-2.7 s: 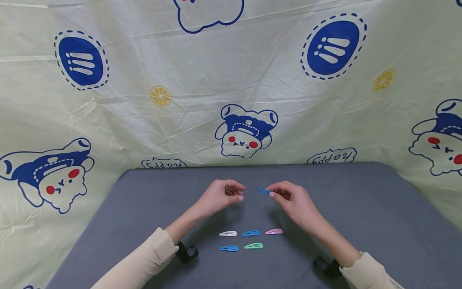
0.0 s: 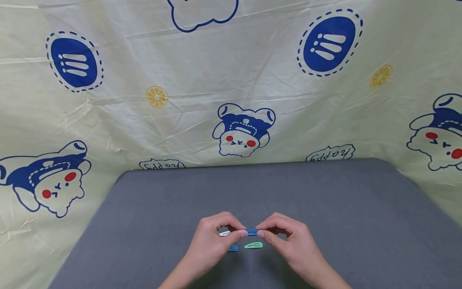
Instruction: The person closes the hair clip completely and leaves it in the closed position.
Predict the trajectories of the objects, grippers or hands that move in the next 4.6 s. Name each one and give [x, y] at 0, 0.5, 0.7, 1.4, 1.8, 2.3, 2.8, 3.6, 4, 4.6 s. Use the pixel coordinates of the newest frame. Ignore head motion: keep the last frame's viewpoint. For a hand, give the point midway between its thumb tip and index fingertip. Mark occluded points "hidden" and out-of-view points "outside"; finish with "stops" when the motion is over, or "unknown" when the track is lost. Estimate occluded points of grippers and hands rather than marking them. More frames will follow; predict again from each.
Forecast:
blue snap hair clip: [252, 231] [253, 228] [252, 225] [251, 227] [253, 227] [257, 229] [265, 227] [276, 234] [277, 238] [277, 240]
left hand: [256, 230] [256, 229] [256, 227] [254, 226] [255, 227] [258, 231] [265, 229] [276, 236] [276, 238] [277, 241]
right hand: [265, 230] [265, 228] [266, 227] [263, 226] [264, 227] [269, 230] [276, 228] [288, 234] [287, 236] [287, 238]

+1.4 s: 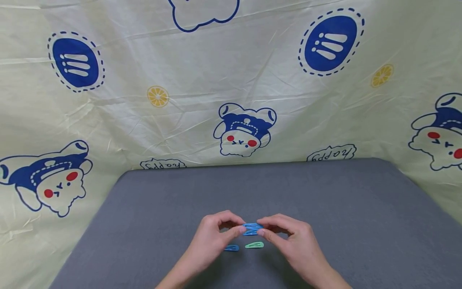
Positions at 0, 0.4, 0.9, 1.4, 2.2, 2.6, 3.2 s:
blue snap hair clip: [252, 226] [253, 226] [258, 229] [266, 227] [277, 234] [277, 237] [278, 240]
left hand: [255, 225] [256, 227] [259, 231] [266, 229] [277, 236] [277, 238] [277, 241]
right hand: [264, 225] [265, 227] [270, 230] [277, 228] [289, 234] [288, 236] [288, 238]

